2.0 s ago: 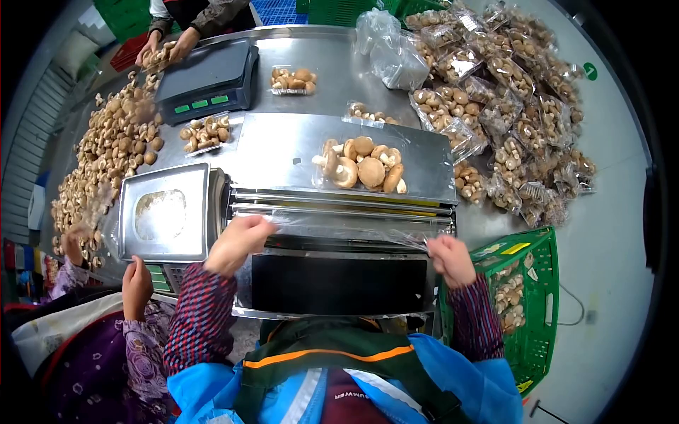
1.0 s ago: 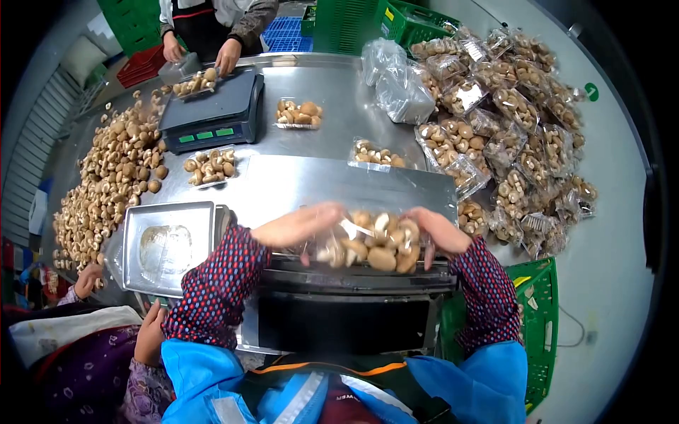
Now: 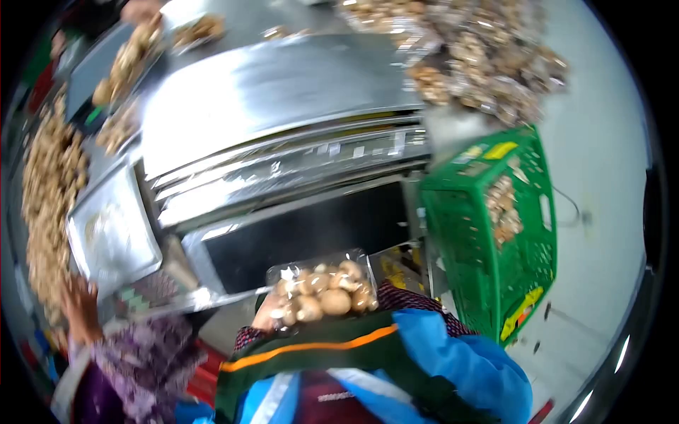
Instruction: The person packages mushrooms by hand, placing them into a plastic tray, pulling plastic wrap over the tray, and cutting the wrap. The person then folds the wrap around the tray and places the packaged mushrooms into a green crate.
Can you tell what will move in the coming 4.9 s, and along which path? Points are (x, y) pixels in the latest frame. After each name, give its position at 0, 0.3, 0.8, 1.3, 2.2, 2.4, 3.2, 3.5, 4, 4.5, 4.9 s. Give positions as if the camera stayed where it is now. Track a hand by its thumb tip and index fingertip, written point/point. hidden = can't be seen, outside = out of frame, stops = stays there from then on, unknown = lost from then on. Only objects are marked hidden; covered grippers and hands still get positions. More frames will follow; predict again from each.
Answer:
clear tray of mushrooms: (321, 290) (368, 292) (530, 276) (511, 257) hidden hidden hidden hidden hidden hidden hidden
clear tray of mushrooms: (127, 64) (127, 64) (127, 64) (189, 69) (300, 90) (300, 90) (300, 90) (296, 92) (331, 241) (325, 231) (327, 291)
clear plastic wrap: hidden hidden hidden hidden (313, 165) (313, 164) (301, 57) (309, 120) (341, 216) (323, 215) hidden
left hand: (275, 278)/(288, 278) (389, 263)/(390, 250) (291, 110)/(292, 92) (220, 65)/(217, 56) (224, 183)/(201, 191) (211, 183)/(199, 192) outside (240, 52)/(250, 67) (234, 240)/(254, 191) (231, 236)/(234, 238) (166, 224)/(183, 223)
right hand: (366, 273)/(367, 273) (420, 313)/(392, 274) (547, 270)/(543, 267) (516, 247)/(517, 249) (386, 143)/(402, 144) (392, 145)/(401, 153) outside (324, 43)/(311, 52) (396, 188)/(371, 171) (400, 216)/(396, 228) (378, 282)/(374, 284)

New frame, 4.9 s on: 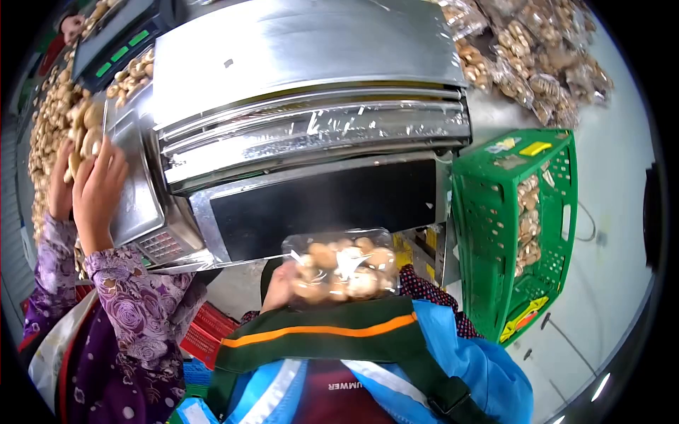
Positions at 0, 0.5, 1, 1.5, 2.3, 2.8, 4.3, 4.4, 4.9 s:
clear tray of mushrooms: (342, 269) (507, 291) (486, 280) (552, 286) hidden hidden hidden hidden hidden
clear tray of mushrooms: (85, 138) (85, 138) (216, 34) (367, 38) (320, 16) (322, 14) (331, 25) (331, 25) (332, 45)
clear plastic wrap: hidden hidden hidden (331, 128) (331, 128) (331, 128) outside (332, 30) (333, 59)
left hand: (170, 186)/(190, 184) (537, 217)/(537, 199) (232, 9)/outside (341, 40)/(335, 7) (325, 50)/outside (314, 33)/outside outside outside (261, 4)/(274, 33)
right hand: (395, 264)/(390, 265) (560, 306)/(546, 267) (508, 282)/(505, 282) (496, 136)/(504, 112) (340, 70)/outside (351, 60)/(352, 16) outside outside (403, 2)/(384, 40)

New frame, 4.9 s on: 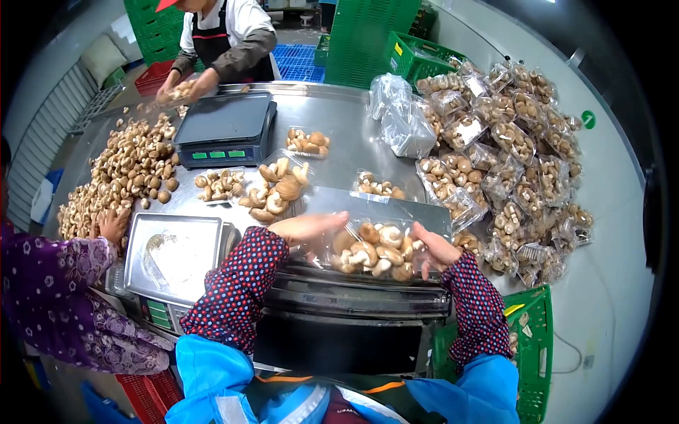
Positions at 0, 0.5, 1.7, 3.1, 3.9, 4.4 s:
clear tray of mushrooms: (373, 250) (356, 344) (448, 295) hidden hidden hidden
clear tray of mushrooms: (275, 188) (275, 188) (298, 187) (377, 244) (376, 289) (358, 346)
clear plastic wrap: (369, 248) (349, 336) (345, 295) (370, 311) (368, 286) (352, 343)
left hand: (348, 222)/(345, 232) (295, 331)/(302, 333) (296, 206)/(283, 163) (225, 281)/(244, 298) (339, 262)/(342, 257) (299, 326)/(305, 336)
right hand: (418, 226)/(403, 246) (409, 338)/(394, 344) (484, 270)/(472, 275) (488, 305)/(484, 314) (420, 262)/(403, 266) (406, 351)/(399, 358)

